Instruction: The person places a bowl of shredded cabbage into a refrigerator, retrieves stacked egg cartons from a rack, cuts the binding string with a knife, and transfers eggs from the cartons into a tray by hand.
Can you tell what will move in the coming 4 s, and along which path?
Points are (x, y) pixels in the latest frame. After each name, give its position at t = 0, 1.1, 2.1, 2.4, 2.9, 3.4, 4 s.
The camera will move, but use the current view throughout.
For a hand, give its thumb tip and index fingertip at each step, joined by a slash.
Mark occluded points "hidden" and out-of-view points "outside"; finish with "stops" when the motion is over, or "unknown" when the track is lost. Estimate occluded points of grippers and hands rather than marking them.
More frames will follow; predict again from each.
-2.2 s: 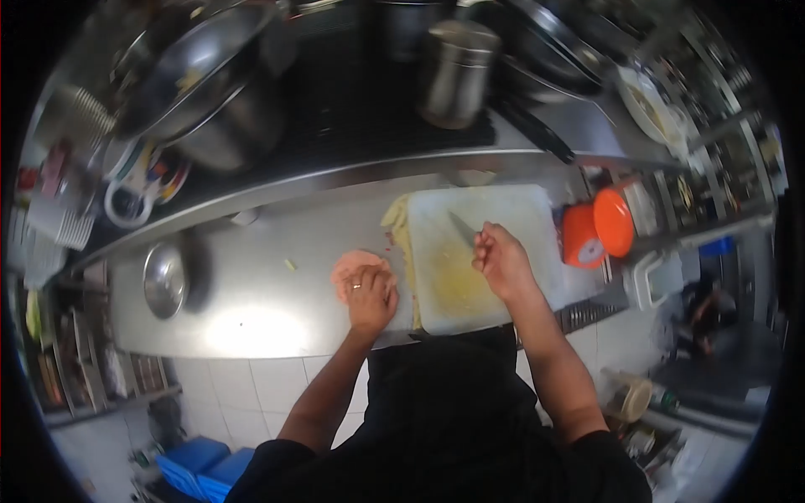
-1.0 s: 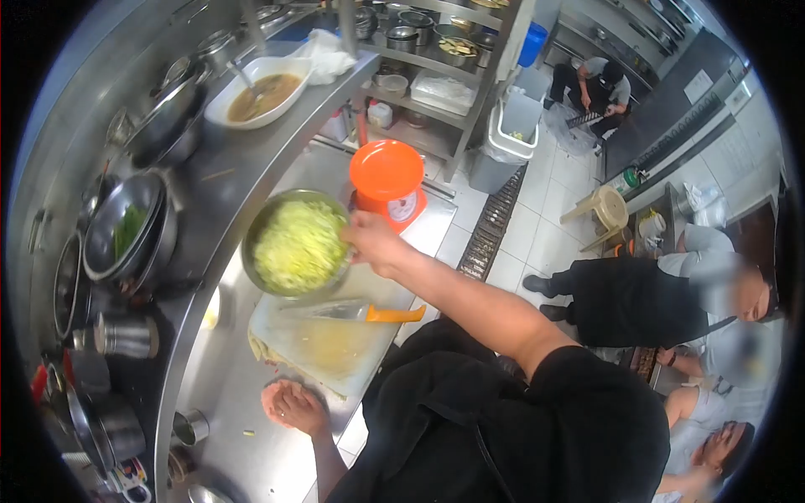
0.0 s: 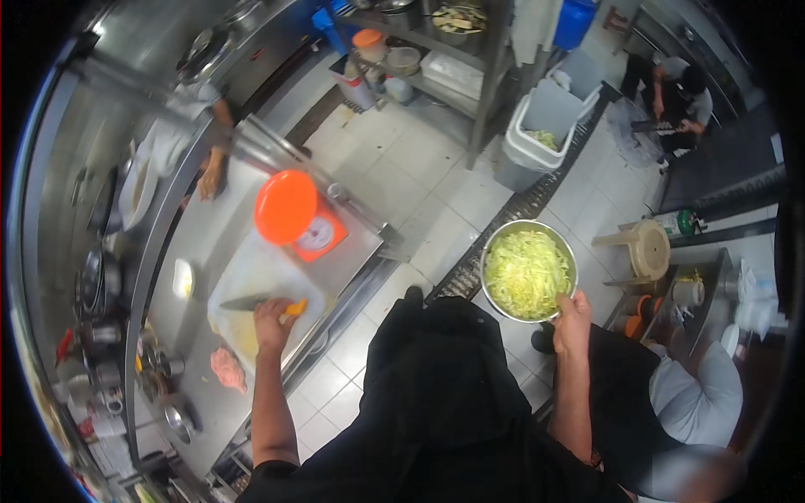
metal bowl of shredded cabbage: (528, 270) (642, 191) (680, 122) (676, 91) (654, 48) (648, 31) (660, 27)
left hand: (296, 321)/(291, 303) (478, 228)/(470, 233) (629, 76)/(622, 79) (633, 63)/(628, 65) (615, 44)/(611, 46) (622, 3)/(620, 4) (635, 1)/(632, 2)
right hand: (559, 292)/(560, 292) (649, 214)/(652, 217) (689, 137)/(690, 137) (686, 103)/(689, 105) (665, 58)/(668, 60) (656, 37)/(656, 38) (664, 33)/(665, 33)

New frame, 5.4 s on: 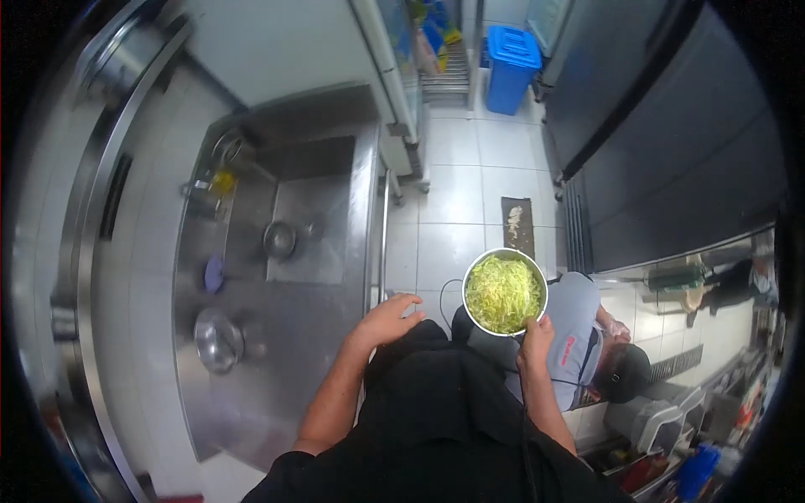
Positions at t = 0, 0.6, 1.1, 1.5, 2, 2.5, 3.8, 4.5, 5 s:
metal bowl of shredded cabbage: (504, 292) (512, 186) (549, 129) (574, 115) (567, 61) (560, 41) hidden (554, 17) outside
glass refrigerator door: (548, 25) (548, 25) (548, 25) (548, 25) (548, 25) (548, 25) hidden outside outside
left hand: (422, 316)/(419, 302) (417, 179)/(412, 179) (457, 113)/(452, 115) (508, 77)/(502, 80) (510, 41)/(503, 46) (521, 8)/(518, 11) unknown
right hand: (528, 317)/(528, 315) (530, 210)/(533, 207) (566, 148)/(567, 145) (588, 131)/(590, 131) (583, 71)/(584, 69) (575, 47)/(578, 46) unknown

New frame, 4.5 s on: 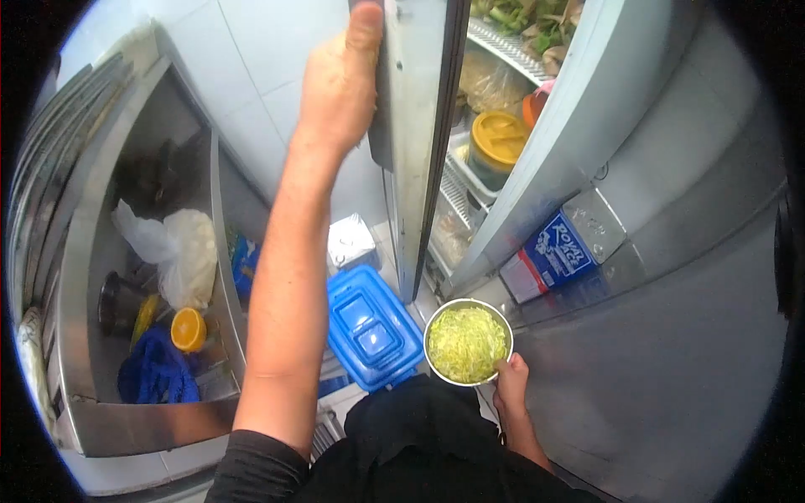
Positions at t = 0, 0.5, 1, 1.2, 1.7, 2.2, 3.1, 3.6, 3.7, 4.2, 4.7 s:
metal bowl of shredded cabbage: (468, 342) (493, 298) (484, 301) (486, 297) (490, 294) (489, 282) (445, 304) (439, 296) (439, 296) (441, 296) (437, 285)
glass refrigerator door: (415, 126) (385, 100) (401, 113) (398, 167) (392, 272) (388, 334) (381, 316) (394, 288) (397, 281) (394, 268) (373, 235)
left hand: (361, 14)/(386, 57) (319, 4)/(380, 58) outside/(392, 60) (320, 32)/(389, 90) (282, 197)/(371, 167) (304, 294)/(384, 203) (291, 276)/(375, 175) (305, 308)/(308, 153) (300, 300)/(284, 161) (316, 230)/(269, 134) (313, 210)/(249, 144)
right hand: (496, 362)/(500, 362) (522, 337)/(528, 329) (515, 333)/(521, 327) (517, 331)/(524, 324) (523, 334)/(531, 334) (523, 322)/(531, 318) (461, 320)/(464, 322) (448, 310)/(450, 310) (448, 309)/(449, 310) (453, 310)/(456, 311) (445, 300)/(449, 303)

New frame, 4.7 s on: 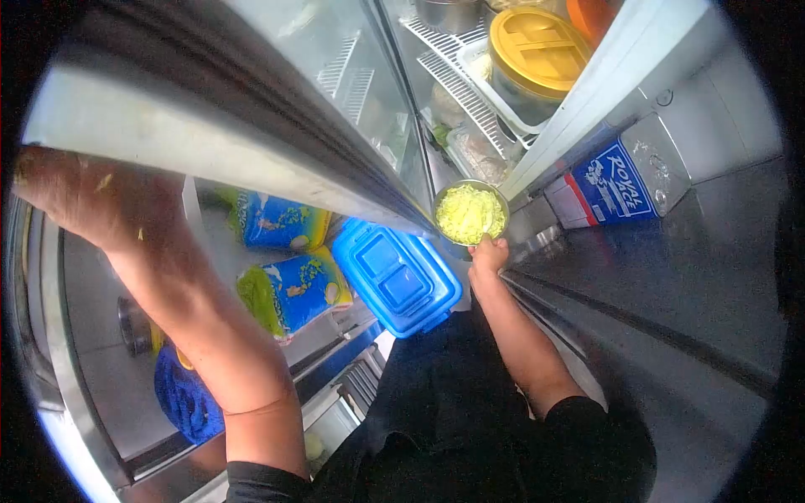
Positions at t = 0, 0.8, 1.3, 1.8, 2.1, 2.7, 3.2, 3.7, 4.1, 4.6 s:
metal bowl of shredded cabbage: (472, 214) (450, 140) (484, 141) (491, 110) (495, 118) (484, 133) (477, 110) (483, 138) (483, 130) (518, 180)
glass refrigerator door: (296, 113) (277, 106) (266, 52) (263, 34) (266, 32) (238, 36) (232, 26) (229, 36) (229, 43) (278, 54)
right hand: (482, 234)/(487, 238) (475, 189)/(476, 195) (478, 184)/(474, 189) (474, 160)/(471, 152) (475, 157)/(473, 152) (486, 168)/(487, 163) (466, 147)/(463, 143) (477, 175)/(481, 170) (481, 157)/(483, 154) (483, 166)/(480, 165)

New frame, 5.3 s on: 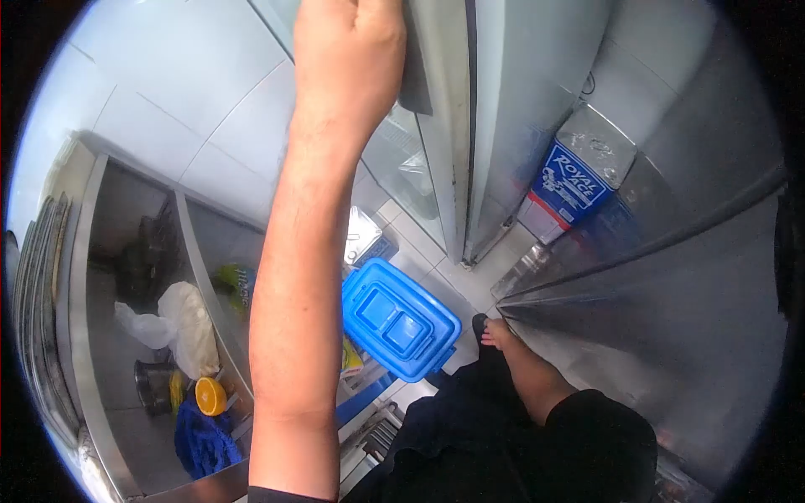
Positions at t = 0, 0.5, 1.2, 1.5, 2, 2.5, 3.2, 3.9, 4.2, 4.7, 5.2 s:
metal bowl of shredded cabbage: (445, 185) (470, 200) (388, 154) (383, 157) (337, 222) (284, 283) (278, 301) (309, 154) hidden hidden hidden
glass refrigerator door: (425, 126) (381, 118) (272, 114) (262, 110) (299, 109) (307, 121) (343, 140) (318, 117) (319, 102) (290, 106) (379, 95)
left hand: outside outside/(329, 5) (160, 142)/(155, 103) (124, 140)/(198, 91) (125, 127)/(222, 82) (124, 122)/(222, 81) (108, 125)/(215, 83) (119, 130)/(215, 79) (127, 131)/(216, 92) (130, 131)/(208, 76) (223, 89)/(277, 104)
right hand: (482, 318)/(484, 321) (472, 273)/(473, 275) (431, 218)/(445, 209) (431, 214)/(442, 211) (432, 239)/(447, 233) (435, 238)/(450, 230) (433, 238)/(448, 230) (405, 158)/(414, 151) (398, 132)/(412, 128) (402, 128)/(412, 117) (453, 271)/(456, 270)

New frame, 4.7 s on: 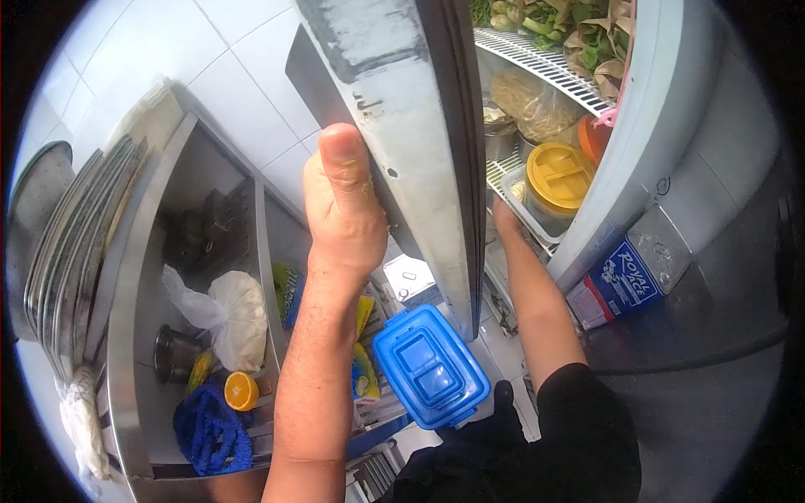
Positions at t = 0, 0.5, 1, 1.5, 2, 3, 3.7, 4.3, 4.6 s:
glass refrigerator door: (421, 151) (505, 170) (488, 183) stops
left hand: (328, 143)/(392, 108) (439, 147)/(458, 172) (446, 381)/(454, 398) (386, 484)/(391, 491) outside outside outside outside outside
right hand: (495, 192)/(506, 184) (502, 338)/(504, 337) (490, 392)/(495, 394) (478, 401)/(486, 400) (425, 440)/(427, 438) outside outside outside unknown

